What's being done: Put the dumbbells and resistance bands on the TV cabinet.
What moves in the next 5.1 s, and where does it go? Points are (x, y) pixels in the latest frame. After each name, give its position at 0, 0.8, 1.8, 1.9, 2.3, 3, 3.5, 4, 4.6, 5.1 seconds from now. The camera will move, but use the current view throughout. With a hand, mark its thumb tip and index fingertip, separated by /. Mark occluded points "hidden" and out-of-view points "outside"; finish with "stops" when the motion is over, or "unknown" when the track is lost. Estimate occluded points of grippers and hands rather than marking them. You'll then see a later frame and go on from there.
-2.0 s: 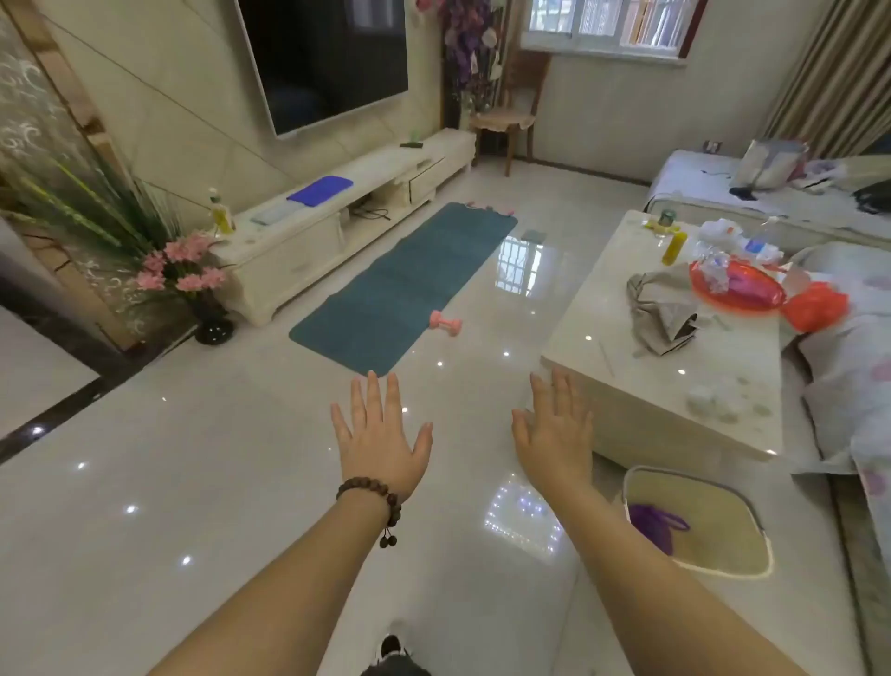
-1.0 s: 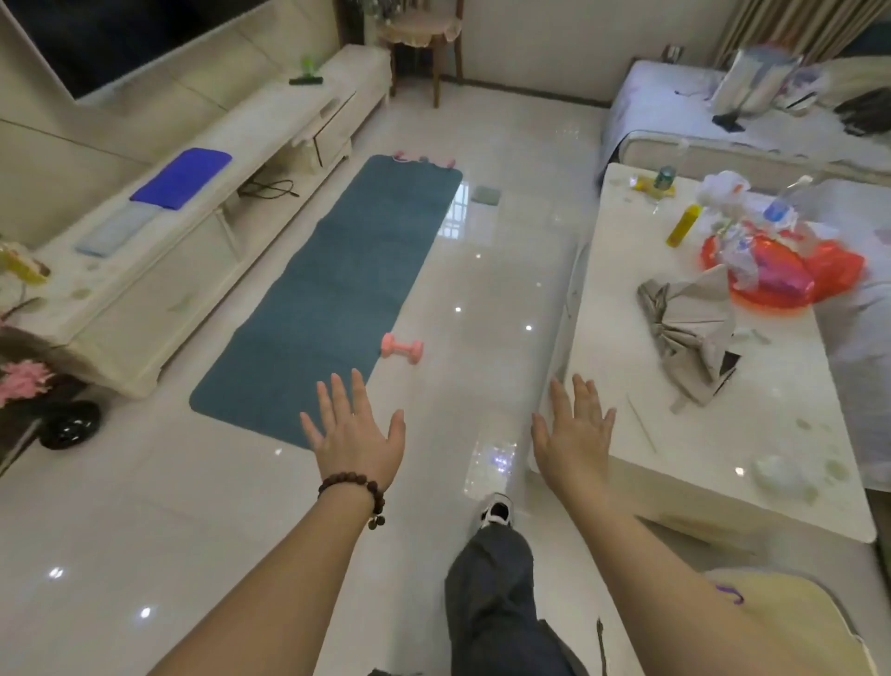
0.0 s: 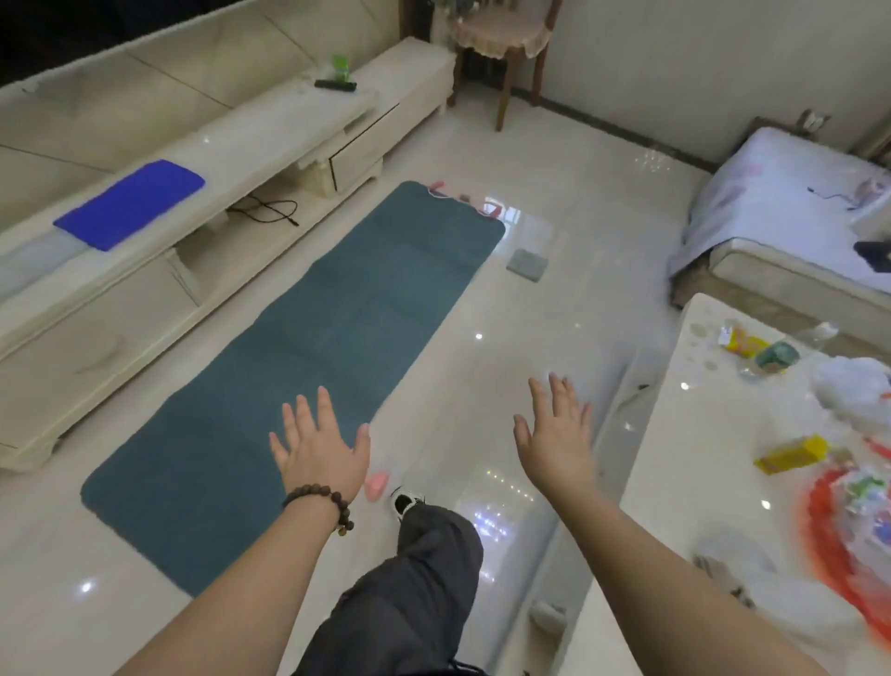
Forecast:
pink dumbbell: (373, 484) (373, 484) (373, 484) (373, 484) (363, 472) (339, 309) (418, 228) (536, 181) (633, 110) (606, 77)
left hand: (359, 424)/(316, 388) (308, 367)/(257, 378) (361, 459)/(339, 481) (367, 463)/(347, 484) (370, 471)/(365, 471) (355, 311)/(346, 310) (426, 233)/(421, 229) (539, 187)/(537, 182) (639, 113)/(637, 111) (615, 80)/(613, 79)
right hand: (522, 411)/(537, 376) (377, 288)/(368, 268) (377, 401)/(367, 393) (382, 407)/(371, 399) (384, 405)/(372, 397) (384, 233)/(365, 215) (497, 188)/(494, 164) (637, 170)/(645, 158) (726, 121)/(735, 105) (688, 78)/(691, 64)

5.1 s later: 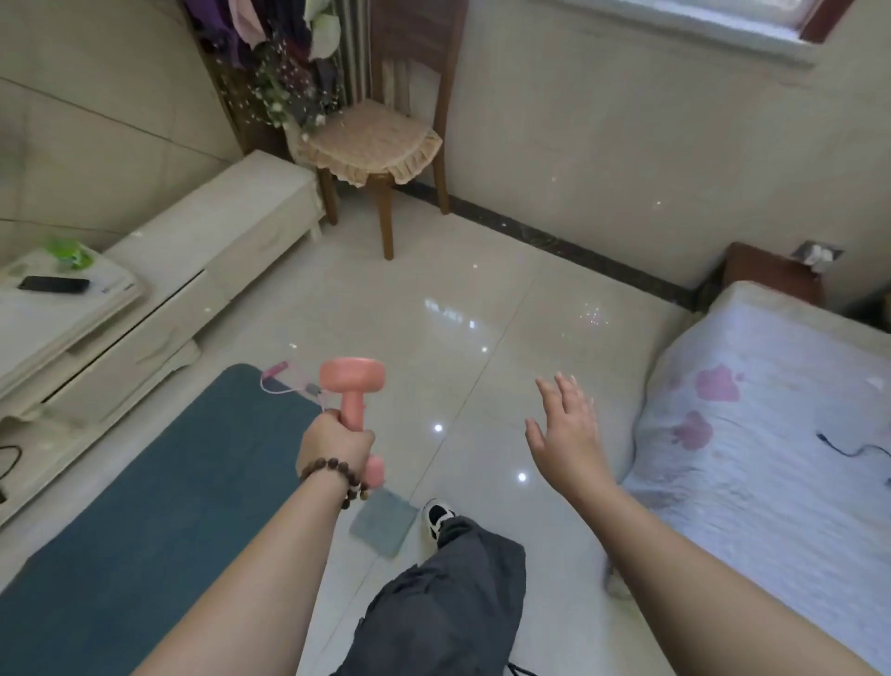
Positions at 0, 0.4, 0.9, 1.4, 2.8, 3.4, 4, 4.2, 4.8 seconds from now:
pink dumbbell: (352, 417) (298, 296) (254, 265) (268, 288) (340, 410) (255, 266) (188, 192) (173, 199) (156, 220)
pink figure-eight resistance band: (309, 387) (309, 387) (309, 387) (309, 387) (308, 366) (267, 199) (222, 128) (192, 123) (142, 140)
left hand: (364, 433)/(361, 426) (311, 307)/(308, 307) (271, 269)/(266, 273) (282, 287)/(278, 290) (347, 406)/(343, 405) (268, 263)/(262, 261) (200, 193)/(195, 187) (182, 194)/(181, 197) (156, 211)/(165, 216)
right hand: (533, 415)/(544, 374) (417, 243)/(415, 211) (308, 191)/(288, 176) (281, 220)/(255, 217) (309, 370)/(306, 369) (258, 205)/(265, 202) (211, 131)/(218, 131) (183, 132)/(188, 122) (139, 150)/(144, 143)

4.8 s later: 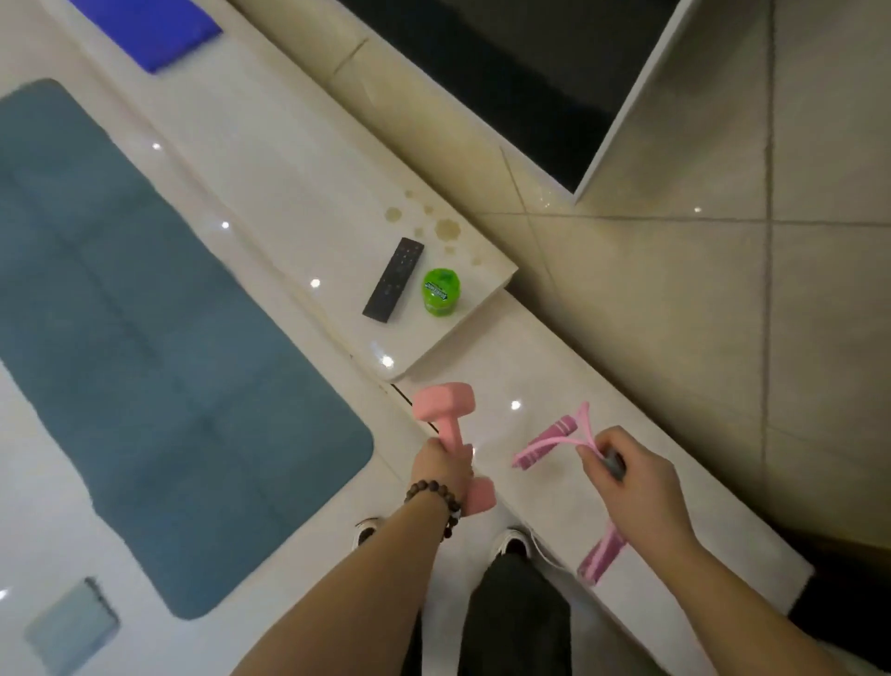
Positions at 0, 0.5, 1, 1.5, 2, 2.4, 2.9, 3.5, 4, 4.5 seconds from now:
pink dumbbell: (451, 440) (455, 400) (456, 396) (462, 386) stops
pink figure-eight resistance band: (611, 463) (587, 404) (571, 393) (588, 398) (593, 395) (625, 442) (603, 465) (614, 456) (610, 455) (621, 457)
left hand: (465, 445)/(460, 456) (464, 393)/(463, 407) (506, 427)/(460, 397) (496, 414)/(486, 393) (533, 417)/(514, 375) (521, 406)/(529, 392) (538, 437)/(548, 421) (533, 428)/(544, 389) (545, 410)/(553, 382) (568, 426)/(568, 385)
right hand: (576, 455)/(594, 471) (564, 402)/(574, 410) (548, 389)/(557, 395) (567, 393)/(575, 401) (569, 388)/(578, 396) (602, 433)/(611, 444) (610, 468)/(627, 438) (698, 497)/(705, 489) (680, 528)/(692, 508) (704, 539)/(734, 520)

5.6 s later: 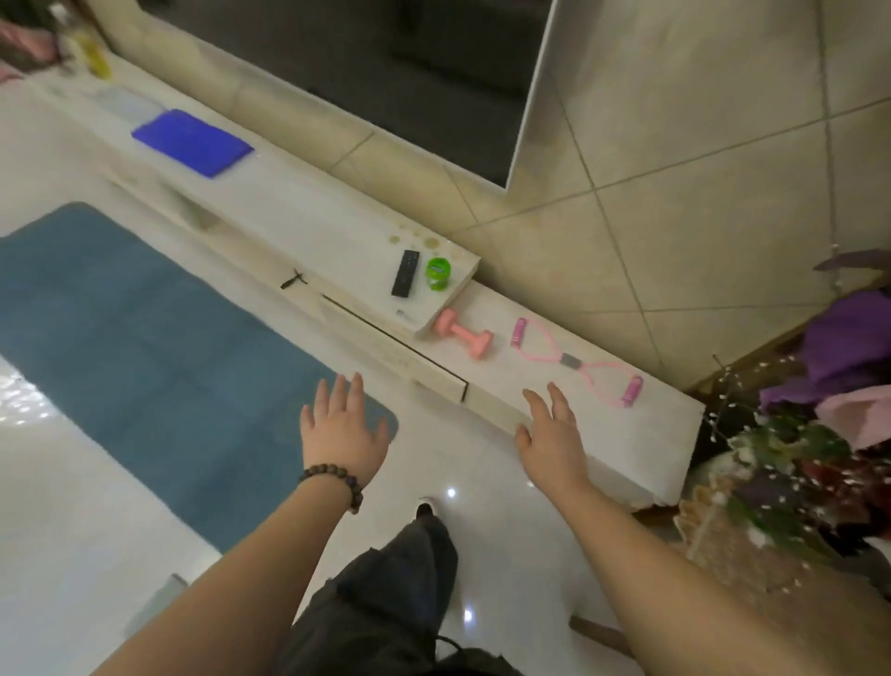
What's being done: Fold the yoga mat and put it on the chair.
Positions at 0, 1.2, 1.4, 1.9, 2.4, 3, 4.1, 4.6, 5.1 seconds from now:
teal and green yoga mat: (167, 355) (167, 355) (167, 355) (167, 355) (167, 355) (167, 355) (167, 355) (155, 353) (179, 325)
left hand: (382, 410)/(352, 368) outside outside outside outside outside (41, 406)/(78, 381) (49, 393)/(59, 387) (90, 286)/(102, 279)
right hand: (522, 422)/(528, 387) outside outside outside outside outside (93, 414)/(114, 400) (66, 421)/(97, 397) (125, 326)/(136, 316)

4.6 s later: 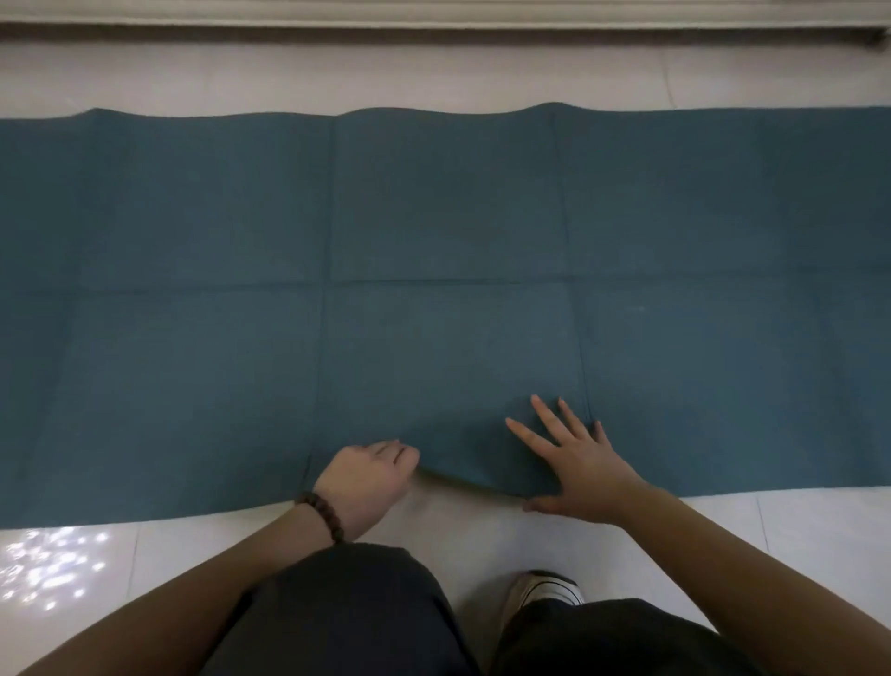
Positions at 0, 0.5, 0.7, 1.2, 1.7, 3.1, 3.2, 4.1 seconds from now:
teal and green yoga mat: (448, 293) (457, 208) (456, 195) (453, 190) (443, 215) (431, 335) (431, 334) (445, 335)
left hand: (400, 487)/(405, 463) (353, 120)/(373, 69) (391, 124)/(420, 21) (437, 286)/(425, 225) (421, 284)/(414, 242) (504, 471)/(489, 393) (545, 450)/(534, 379) (552, 454)/(540, 384)
right hand: (522, 503)/(511, 419) (591, 155)/(560, 127) (577, 98)/(561, 22) (514, 288)/(528, 230) (559, 262)/(529, 229) (638, 453)/(603, 386) (700, 436)/(675, 370) (740, 464)/(723, 412)

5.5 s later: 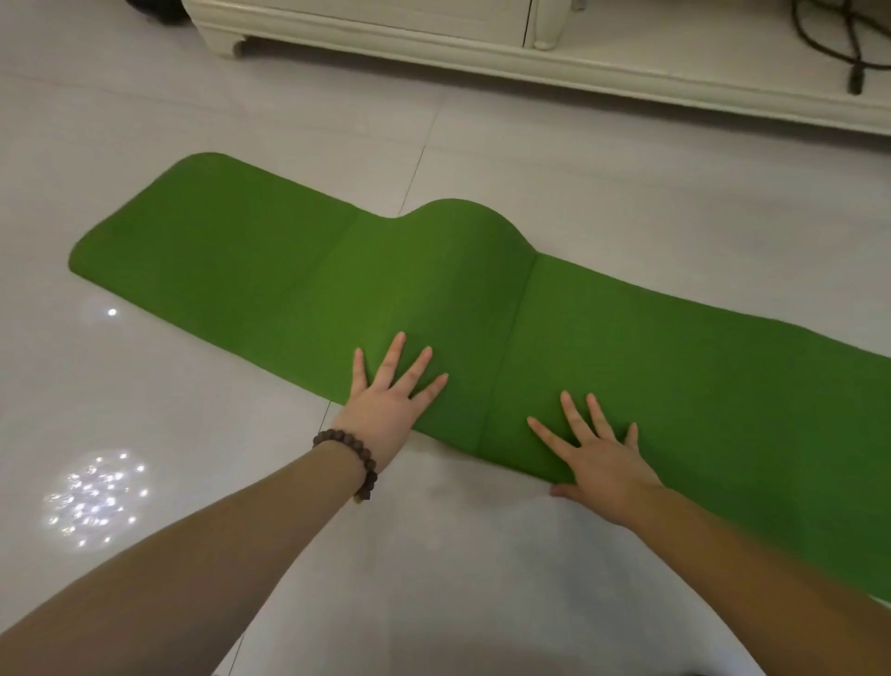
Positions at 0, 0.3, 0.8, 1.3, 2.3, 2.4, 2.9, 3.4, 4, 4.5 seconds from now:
teal and green yoga mat: (626, 390) (628, 396) (645, 418) (607, 414) (600, 415) stops
left hand: (374, 404)/(446, 364) (367, 416)/(443, 377) (358, 453)/(442, 412) (584, 535)/(592, 456) (833, 590)/(824, 522) outside/(829, 526) (801, 576)/(765, 515) (684, 497)/(661, 432) (286, 353)/(227, 333) (264, 359)/(216, 346)
right hand: (548, 487)/(532, 416) (597, 471)/(546, 409) (614, 508)/(548, 448) (624, 550)/(604, 489) outside outside outside (848, 486)/(883, 448) (575, 456)/(581, 409) (253, 301)/(254, 263)

